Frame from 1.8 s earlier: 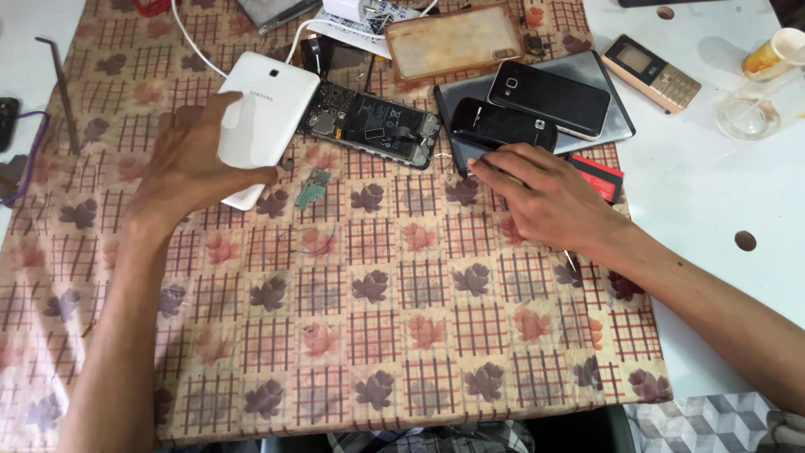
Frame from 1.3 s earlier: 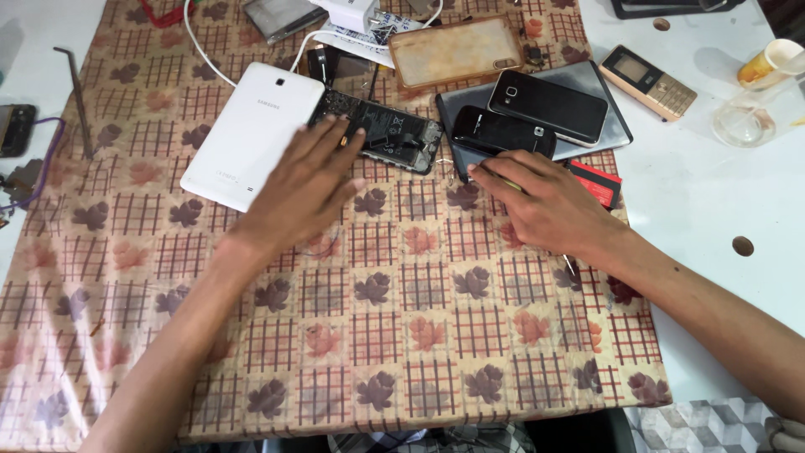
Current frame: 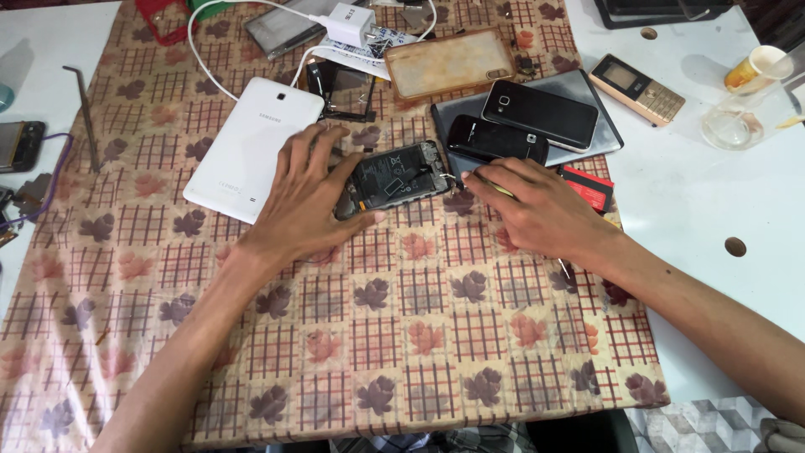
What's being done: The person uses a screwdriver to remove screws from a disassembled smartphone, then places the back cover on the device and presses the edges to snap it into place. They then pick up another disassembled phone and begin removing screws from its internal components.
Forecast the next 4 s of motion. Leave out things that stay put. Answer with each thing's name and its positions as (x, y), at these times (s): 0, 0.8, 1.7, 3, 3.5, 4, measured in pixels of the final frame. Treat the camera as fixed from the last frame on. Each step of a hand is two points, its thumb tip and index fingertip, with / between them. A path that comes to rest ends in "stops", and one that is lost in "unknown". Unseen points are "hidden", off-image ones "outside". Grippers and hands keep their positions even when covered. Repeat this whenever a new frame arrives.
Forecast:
opened smartphone with exposed battery: (384, 180) (394, 225) (430, 254) (447, 205) (433, 220) (425, 188)
black phone circuit board: hidden hidden (365, 301) (380, 294) (406, 296) (407, 299)
green and black screwdriver: (563, 268) (563, 268) (563, 268) hidden hidden (534, 217)
left hand: (378, 224)/(352, 160) (365, 219)/(366, 205) (400, 282)/(412, 243) (372, 278)/(404, 209) (400, 284)/(432, 259) (386, 314)/(412, 262)
right hand: (502, 222)/(473, 179) (481, 227)/(466, 214) (485, 197)/(481, 187) (485, 207)/(480, 182) (472, 235)/(464, 200) (519, 222)/(523, 203)

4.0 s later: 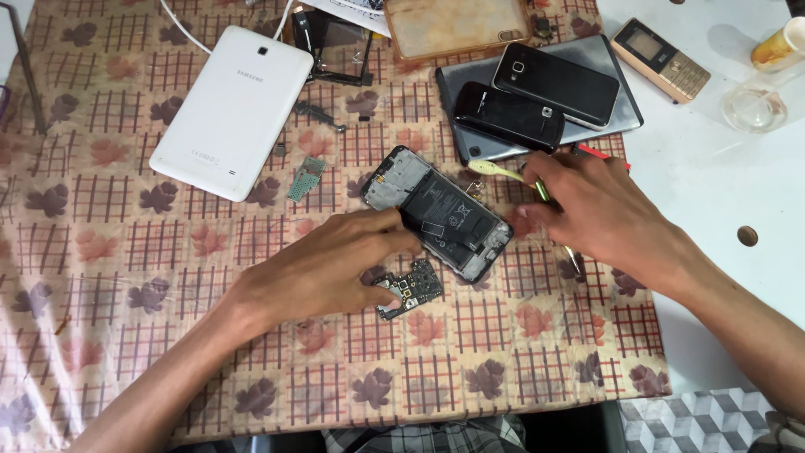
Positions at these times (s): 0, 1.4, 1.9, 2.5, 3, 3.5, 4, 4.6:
black phone circuit board: (409, 289) (437, 249) (438, 248) (441, 243) stops
green and black screwdriver: (548, 204) (519, 189) (532, 169) (506, 184) (502, 196) (499, 198) stops
yellow-orange toothbrush: (523, 177) (519, 149) stops
left hand: (386, 306)/(414, 249) (411, 279)/(436, 238) (417, 280)/(436, 232) (420, 272)/(438, 225) (418, 270)/(434, 240) (424, 267)/(436, 219) stops
right hand: (531, 209)/(536, 188) (510, 208)/(540, 169) (508, 195)/(570, 134) (491, 215)/(540, 150) (491, 230)/(532, 164) (488, 232)/(527, 165) (486, 228)/(521, 160) (486, 224)/(522, 156)

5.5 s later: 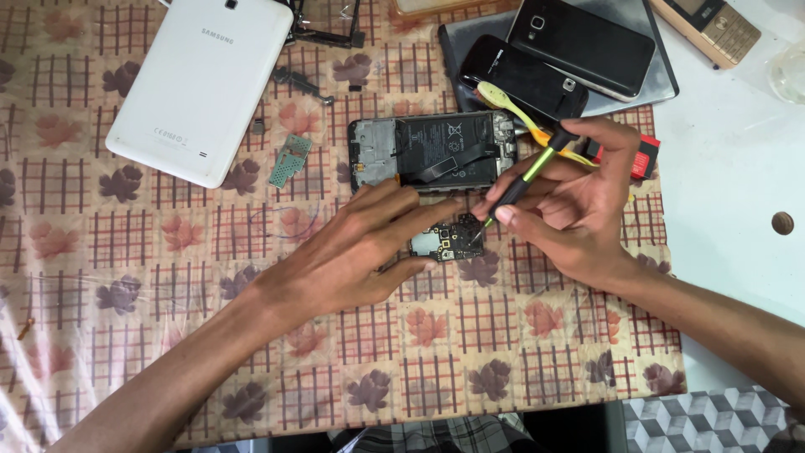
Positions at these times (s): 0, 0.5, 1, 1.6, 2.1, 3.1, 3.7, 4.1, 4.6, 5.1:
green and black screwdriver: (525, 181) (525, 191) (520, 206) (513, 198) (527, 181) (527, 184) (527, 183) (518, 198) (520, 192) (532, 182)
left hand: (426, 268)/(454, 203) (426, 268)/(442, 218) (423, 271)/(440, 235) (425, 273)/(440, 237) (424, 272)/(439, 236) (427, 272)/(439, 236) (429, 270)/(445, 221) (428, 269)/(446, 224) (425, 270)/(440, 234) (426, 265)/(438, 233)
right hand: (507, 207)/(564, 127) (501, 215)/(568, 153) (495, 225)/(565, 174) (490, 221)/(554, 160) (495, 203)/(566, 137) (499, 211)/(568, 137) (499, 210)/(569, 133) (495, 219)/(560, 157) (503, 205)/(570, 148) (500, 203)/(557, 140)

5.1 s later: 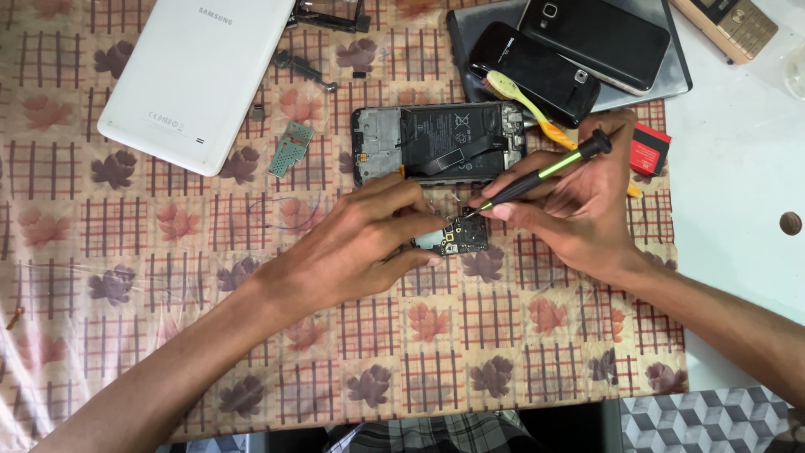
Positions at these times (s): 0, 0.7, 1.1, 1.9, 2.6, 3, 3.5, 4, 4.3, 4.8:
black phone circuit board: (450, 233) (449, 236) (449, 235) (444, 242) (440, 224) (444, 248) (434, 242) (435, 242) (438, 243) (434, 225)
green and black screwdriver: (538, 176) (547, 196) (548, 199) (547, 221) (592, 190) (547, 209) (527, 223) (531, 216) (533, 214) (561, 193)
left hand: (428, 260)/(441, 228) (429, 259)/(448, 211) (429, 264)/(448, 209) (420, 253)/(442, 216) (390, 222)/(430, 232) (394, 256)/(450, 237) (422, 267)/(436, 231) (415, 260)/(438, 228) (415, 262)/(434, 237) (411, 214)/(427, 206)
right hand: (505, 198)/(565, 132) (509, 212)/(541, 204) (509, 214)/(535, 201) (516, 239)/(537, 231) (555, 204)/(569, 193) (513, 229)/(518, 211) (493, 251)/(485, 231) (496, 247)/(488, 222) (497, 244)/(492, 219) (521, 214)/(514, 194)

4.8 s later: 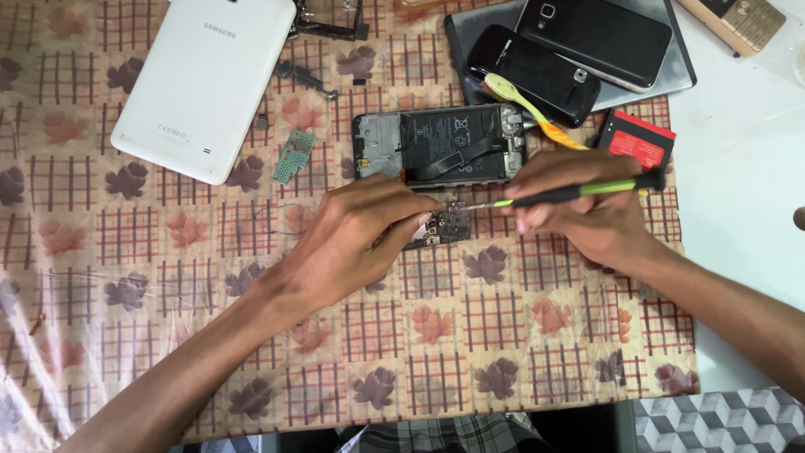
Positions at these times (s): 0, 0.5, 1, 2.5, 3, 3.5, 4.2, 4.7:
black phone circuit board: (436, 228) (436, 238) (436, 235) (439, 242) (443, 244) (451, 241) (448, 234) (452, 240)
green and black screwdriver: (563, 194) (532, 224) (531, 218) (506, 246) (515, 245) (520, 228) (515, 241) (503, 280)
left hand: (413, 217)/(429, 209) (419, 260)/(433, 219) (421, 253)/(436, 221) (423, 267)/(435, 229) (425, 248)/(435, 242) (439, 256)/(455, 229) (429, 244)/(453, 217) (429, 241)/(452, 217)
right hand: (523, 216)/(516, 195) (507, 235)/(490, 219) (509, 232)/(493, 214) (481, 271)/(467, 252) (490, 255)/(487, 251) (491, 234)/(491, 229) (485, 266)/(486, 250) (477, 283)/(478, 286)

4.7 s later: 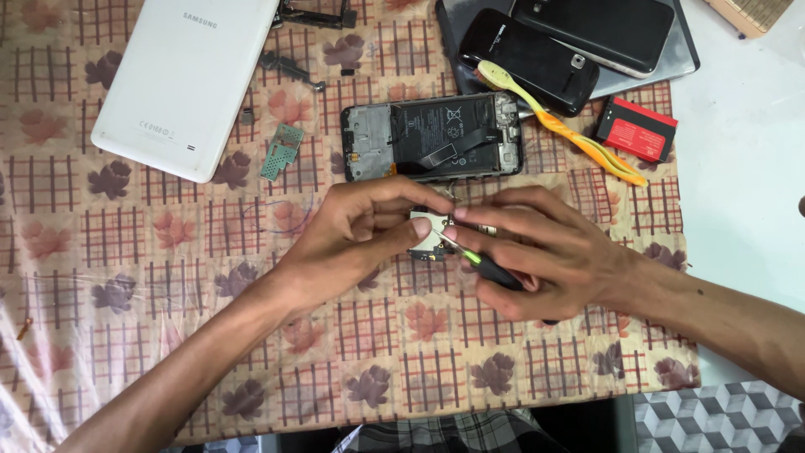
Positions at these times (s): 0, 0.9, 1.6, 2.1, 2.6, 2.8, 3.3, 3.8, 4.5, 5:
black phone circuit board: (445, 234) (451, 240) (449, 232) (445, 233) (448, 243) (450, 244) (451, 239) (448, 248) (445, 253) (446, 255)
green and black screwdriver: (498, 274) (504, 289) (540, 238) (501, 262) (496, 265) (504, 267) (533, 209) (506, 206) (495, 213) (503, 199)
left hand: (422, 236)/(445, 211) (430, 252)/(446, 226) (438, 256)/(450, 234) (436, 245)/(444, 247) (432, 251)/(435, 260) (430, 250)/(441, 248) (422, 242)/(423, 251) (430, 260)/(445, 224) (430, 279)/(438, 225) (416, 276)/(437, 237)
right hand: (472, 278)/(472, 281) (486, 298)/(485, 293) (519, 255)/(497, 212) (474, 265)/(481, 268) (477, 275)/(477, 276) (487, 277)/(489, 275) (502, 219)/(502, 213) (494, 214)/(485, 208) (498, 233)/(477, 218) (490, 216)/(484, 200)

